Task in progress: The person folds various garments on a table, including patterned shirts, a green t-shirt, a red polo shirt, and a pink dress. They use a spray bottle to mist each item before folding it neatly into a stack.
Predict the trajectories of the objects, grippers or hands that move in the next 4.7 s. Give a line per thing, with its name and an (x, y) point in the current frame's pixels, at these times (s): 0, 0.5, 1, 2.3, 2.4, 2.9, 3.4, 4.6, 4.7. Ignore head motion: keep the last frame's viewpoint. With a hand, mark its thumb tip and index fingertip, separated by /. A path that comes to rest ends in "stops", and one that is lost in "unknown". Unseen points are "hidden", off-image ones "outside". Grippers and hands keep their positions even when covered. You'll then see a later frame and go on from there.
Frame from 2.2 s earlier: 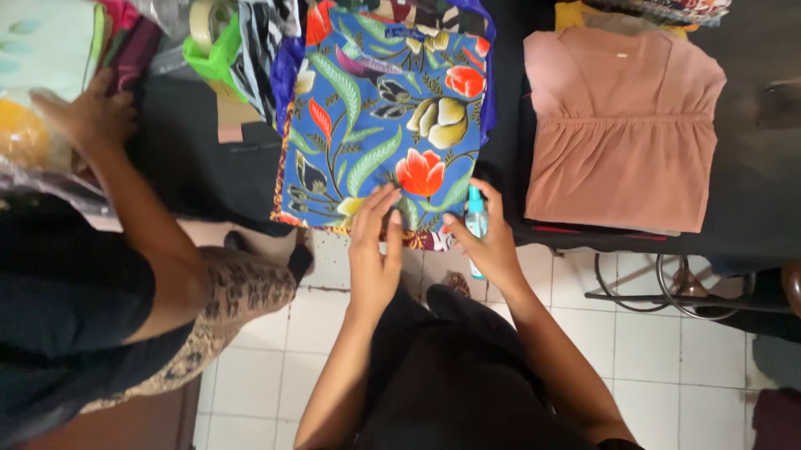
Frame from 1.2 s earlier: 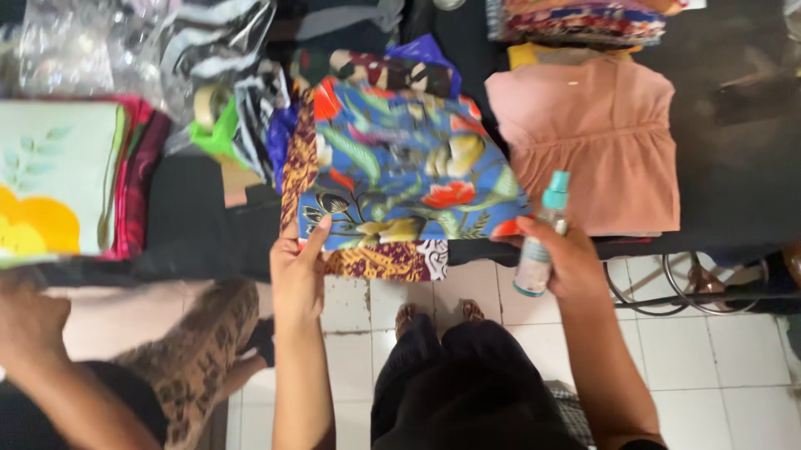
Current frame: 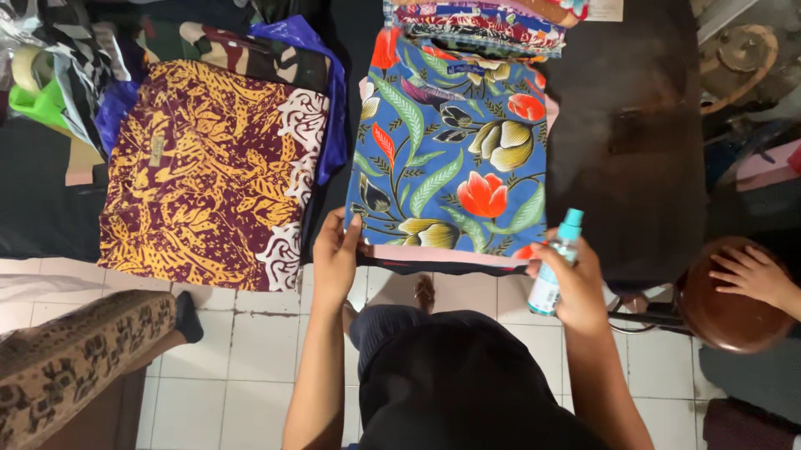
spray bottle with teal cap: (554, 264) (572, 246) (516, 238) (344, 221) (348, 232) (346, 248) (382, 235) (359, 218) (361, 220)
clothes stack with maroon and yellow batik on top: (210, 175) (210, 175) (210, 175) (203, 147) (225, 151) (234, 151) (248, 147) (241, 134) (244, 133)
left hand: (357, 219)/(361, 211) (373, 211)/(352, 184) (437, 222)/(419, 186) (237, 250)/(253, 232) (223, 248)/(235, 229) (145, 228)/(194, 212) (124, 202)/(199, 201) (158, 161)/(200, 158) (144, 148)/(196, 148)
right hand: (540, 247)/(547, 237) (547, 239)/(565, 220) (490, 236)/(503, 211) (325, 183)/(325, 175) (330, 202)/(333, 197) (323, 212)/(327, 208) (357, 187)/(354, 188) (336, 166)/(331, 169) (343, 168)/(336, 170)

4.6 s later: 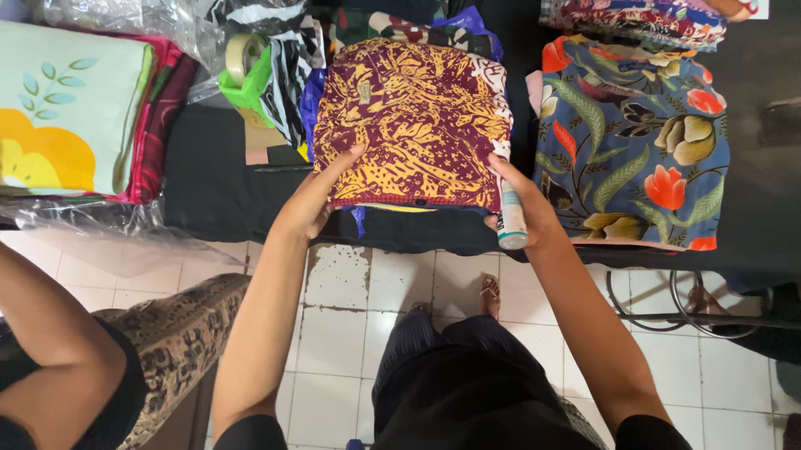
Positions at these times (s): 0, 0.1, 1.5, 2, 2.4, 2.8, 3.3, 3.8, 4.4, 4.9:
spray bottle with teal cap: (511, 212) (509, 215) outside outside outside outside outside (707, 155) (682, 92) (664, 103)
clothes stack with maroon and yellow batik on top: (413, 127) (413, 127) outside (765, 137) (771, 163) outside stops
left hand: (348, 149)/(361, 150) (338, 137)/(358, 141) outside (759, 168)/(730, 158) (753, 210)/(696, 192) outside outside (689, 153)/(675, 112) (634, 132)/(595, 91) (586, 93)/(559, 58)
right hand: (494, 161)/(484, 165) (498, 163)/(486, 166) outside outside outside outside outside (692, 126)/(679, 121) (658, 76)/(668, 50) (644, 95)/(662, 78)

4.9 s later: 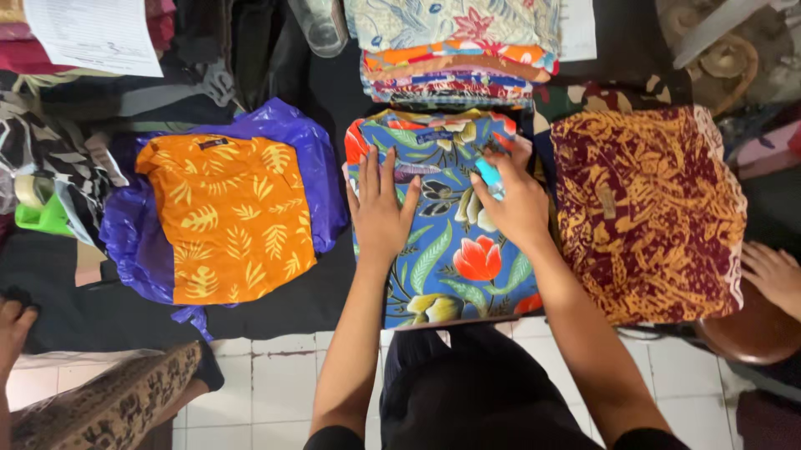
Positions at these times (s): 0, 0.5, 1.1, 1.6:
spray bottle with teal cap: (492, 180) (555, 240) (668, 236) (647, 183)
left hand: (418, 182)/(390, 150) (502, 237)/(479, 195) (583, 270)/(564, 230) (592, 279)/(567, 241)
right hand: (473, 175)/(487, 156) (542, 224)/(530, 187) (641, 242)/(657, 194) (639, 188)/(634, 158)

